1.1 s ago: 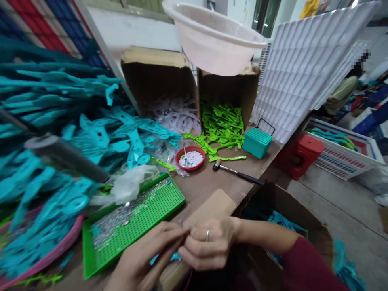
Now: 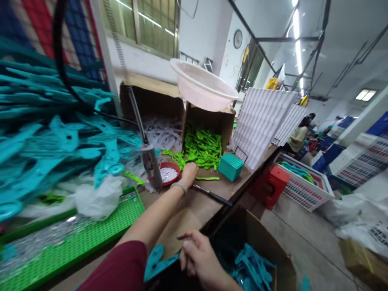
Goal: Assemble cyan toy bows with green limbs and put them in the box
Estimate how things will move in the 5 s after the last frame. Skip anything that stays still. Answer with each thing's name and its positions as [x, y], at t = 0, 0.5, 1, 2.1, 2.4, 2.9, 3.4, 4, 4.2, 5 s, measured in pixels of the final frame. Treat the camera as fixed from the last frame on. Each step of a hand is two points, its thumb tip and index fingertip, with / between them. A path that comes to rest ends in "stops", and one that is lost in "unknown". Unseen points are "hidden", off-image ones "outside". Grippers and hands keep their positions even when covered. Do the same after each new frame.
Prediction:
green limb half with ribbed inner side: hidden [176, 210] outside outside outside outside outside outside outside outside
right hand: [181, 235]/[174, 238] [197, 202]/[196, 202] [66, 290]/outside outside outside outside outside outside outside outside

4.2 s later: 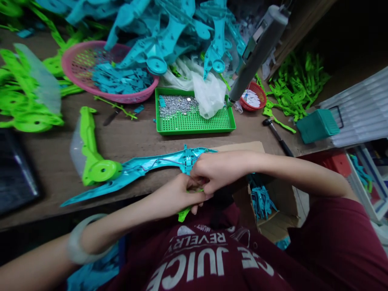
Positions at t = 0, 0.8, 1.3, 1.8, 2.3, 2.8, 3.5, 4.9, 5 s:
green limb half with ribbed inner side: [187, 209] [202, 167] [206, 173] [212, 174] [214, 177] [216, 170] [217, 172] [300, 124] [285, 128]
left hand: [215, 197]/[205, 202] [212, 172]/[208, 175] [216, 177]/[209, 190] [221, 185]/[214, 191] [222, 182]/[218, 193] [223, 169]/[216, 187] [225, 170]/[220, 187] [260, 158]/[248, 140] [250, 154]/[244, 153]
right hand: [204, 193]/[210, 188] [223, 164]/[223, 163] [219, 180]/[215, 180] [221, 172]/[221, 174] [224, 167]/[220, 171] [225, 161]/[220, 165] [229, 164]/[226, 164] [327, 142]/[322, 137] [304, 132]/[299, 132]

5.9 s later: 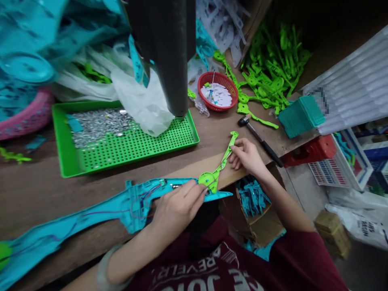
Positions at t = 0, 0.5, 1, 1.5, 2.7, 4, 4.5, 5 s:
left hand: [204, 192]/[203, 192] [203, 191]/[202, 193] [206, 191]/[204, 194] [193, 184]/[191, 192] [192, 192]/[186, 198] [187, 210]/[198, 197] unknown
right hand: [231, 147]/[234, 146] [219, 175]/[217, 178] [211, 172]/[216, 176] [212, 176]/[211, 179] [201, 196]/[205, 195] [204, 197]/[211, 195] [217, 27]/[213, 46] [246, 39]/[244, 37]

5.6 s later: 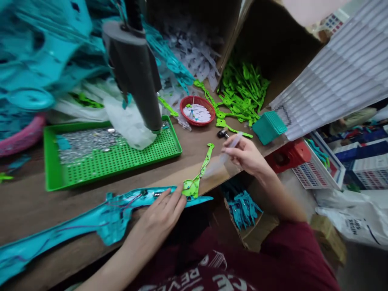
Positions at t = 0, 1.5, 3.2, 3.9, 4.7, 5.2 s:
translucent plastic blade insert: [219, 159] [214, 162] [201, 167] stops
green limb cover with smooth disc: hidden hidden [205, 168] [228, 161] [197, 173] [200, 173]
right hand: [226, 148]/[227, 144] [210, 166]/[212, 166] [217, 164]/[210, 163] [214, 176]/[215, 164] [187, 197]/[184, 180] [190, 203]/[191, 193]

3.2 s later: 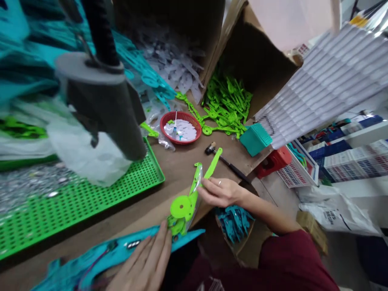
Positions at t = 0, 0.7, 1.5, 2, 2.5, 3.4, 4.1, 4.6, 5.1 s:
grey electric screwdriver: [109, 105] [109, 105] [109, 105] [109, 105] [109, 105] [109, 105] hidden [131, 132] [133, 137]
green limb cover with smooth disc: [195, 192] [218, 183] [180, 207] [185, 202] [162, 220] stops
white plastic bag: [76, 145] [76, 145] [76, 145] [76, 145] [76, 145] [76, 145] [76, 145] [81, 128] outside
right hand: [209, 190]/[201, 190] [206, 200]/[206, 187] [176, 240]/[171, 218] [179, 243]/[180, 229] [232, 146]/[221, 171] [204, 160]/[209, 166] outside [114, 161]/[124, 130] [115, 167]/[120, 144]

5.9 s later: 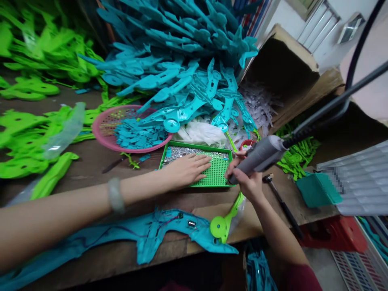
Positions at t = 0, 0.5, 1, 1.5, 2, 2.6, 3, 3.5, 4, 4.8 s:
grey electric screwdriver: [258, 158] [240, 137] [242, 137] [287, 172] [274, 170] [239, 135] [234, 134] [298, 191] [265, 162] [234, 135]
left hand: [198, 171]/[202, 166] [221, 258]/[229, 241] [209, 252]/[222, 232] [207, 256]/[222, 231] [206, 255]/[222, 232] [208, 241]/[219, 226] [208, 237]/[220, 223] [214, 236]/[223, 220] [215, 237]/[223, 221] [211, 233]/[222, 221]
right hand: [233, 170]/[236, 155] [218, 139]/[222, 128] [223, 136]/[228, 129] [263, 169]/[267, 163] [255, 172]/[257, 167] [216, 139]/[219, 135] [212, 139]/[216, 136] [267, 186]/[269, 175] unknown

